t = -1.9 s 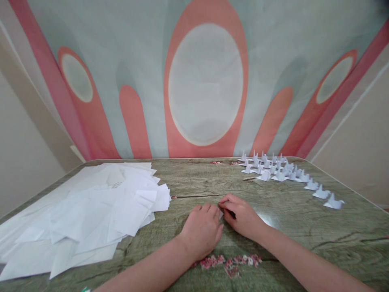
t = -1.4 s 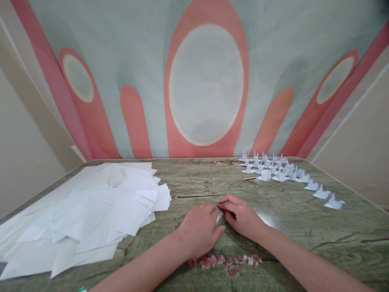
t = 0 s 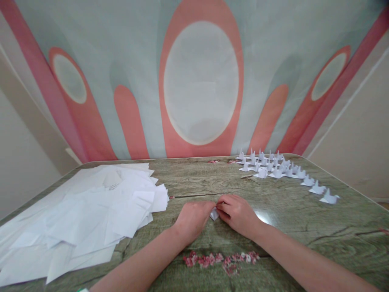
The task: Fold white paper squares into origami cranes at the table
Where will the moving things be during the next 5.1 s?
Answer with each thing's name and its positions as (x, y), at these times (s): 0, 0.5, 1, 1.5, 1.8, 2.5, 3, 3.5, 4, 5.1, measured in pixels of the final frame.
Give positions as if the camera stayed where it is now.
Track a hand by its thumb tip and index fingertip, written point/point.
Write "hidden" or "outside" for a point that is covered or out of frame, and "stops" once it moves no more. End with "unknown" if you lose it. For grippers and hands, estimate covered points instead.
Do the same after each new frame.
left hand: (213, 211)/(214, 213) (217, 219)/(216, 214) (220, 226)/(219, 214) (221, 229)/(220, 215) (222, 234)/(220, 214) (224, 241)/(220, 212) (223, 246)/(220, 215) (216, 236)/(216, 218) (208, 218)/(215, 212) (206, 214)/(207, 209)
right hand: (219, 209)/(218, 212) (222, 215)/(220, 218) (229, 208)/(216, 212) (226, 208)/(215, 212) (225, 209)/(218, 213) (230, 211)/(215, 211) (226, 211)/(216, 213) (226, 213)/(213, 210) (222, 213)/(212, 208) (216, 212)/(212, 213)

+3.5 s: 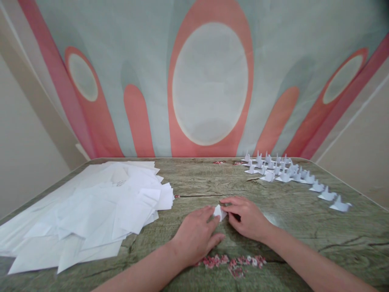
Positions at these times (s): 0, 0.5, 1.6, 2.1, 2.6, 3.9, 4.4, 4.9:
left hand: (222, 237)/(222, 219) (214, 219)/(221, 212) (212, 214)/(213, 209) (212, 213)/(215, 210) (210, 212)/(216, 207) (213, 214)/(217, 210) (214, 211)/(218, 209) (216, 211)/(216, 209)
right hand: (232, 214)/(219, 210) (228, 214)/(218, 209) (222, 213)/(218, 214) (221, 210)/(217, 210) stops

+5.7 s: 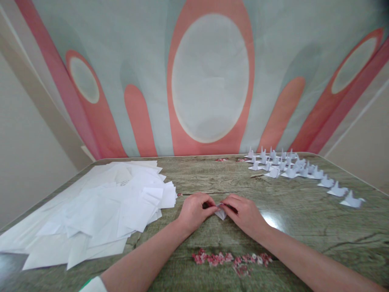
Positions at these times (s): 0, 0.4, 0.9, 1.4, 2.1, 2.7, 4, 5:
left hand: (218, 209)/(215, 209) (219, 209)/(217, 208) (217, 208)/(222, 207) (219, 207)/(221, 207) (221, 211)/(223, 205) (225, 211)/(223, 203) (223, 208)/(225, 208) (222, 207)/(222, 209)

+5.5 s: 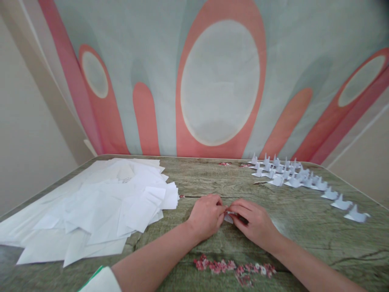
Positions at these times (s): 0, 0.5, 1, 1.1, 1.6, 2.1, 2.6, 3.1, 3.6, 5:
left hand: (226, 212)/(225, 213) (226, 212)/(225, 213) (226, 212)/(225, 213) (225, 211)/(224, 214) (226, 211)/(224, 214) (226, 211)/(225, 213) (230, 217)/(226, 213) (231, 224)/(229, 212) (226, 225)/(230, 210) (226, 216)/(229, 208)

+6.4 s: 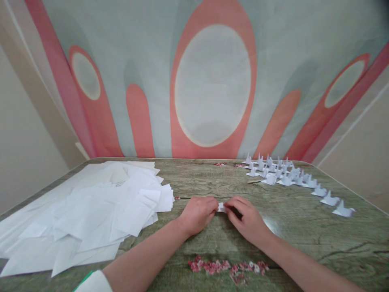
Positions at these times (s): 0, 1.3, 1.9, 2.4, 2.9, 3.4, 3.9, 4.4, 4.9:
left hand: (214, 211)/(218, 213) (220, 215)/(221, 214) (221, 215)/(222, 214) (222, 214)/(225, 209) (222, 215)/(223, 209) (218, 211)/(222, 203) (213, 209)/(221, 204) (213, 208)/(219, 203) (216, 207)/(219, 202)
right hand: (229, 210)/(225, 211) (228, 210)/(230, 212) (229, 212)/(230, 214) (229, 212)/(227, 206) (227, 211)/(225, 210) (225, 209)/(223, 207) (225, 211)/(223, 210) (225, 207)/(221, 208) (223, 206)/(219, 204)

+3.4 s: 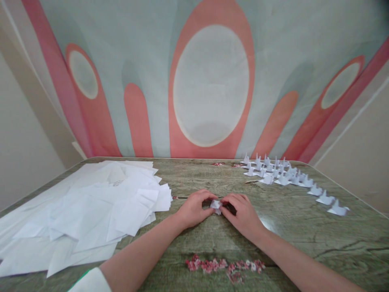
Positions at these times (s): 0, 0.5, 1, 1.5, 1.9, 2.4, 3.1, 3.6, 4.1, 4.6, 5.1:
right hand: (223, 208)/(221, 206) (223, 210)/(220, 209) (223, 206)/(219, 207) (221, 205)/(216, 204) stops

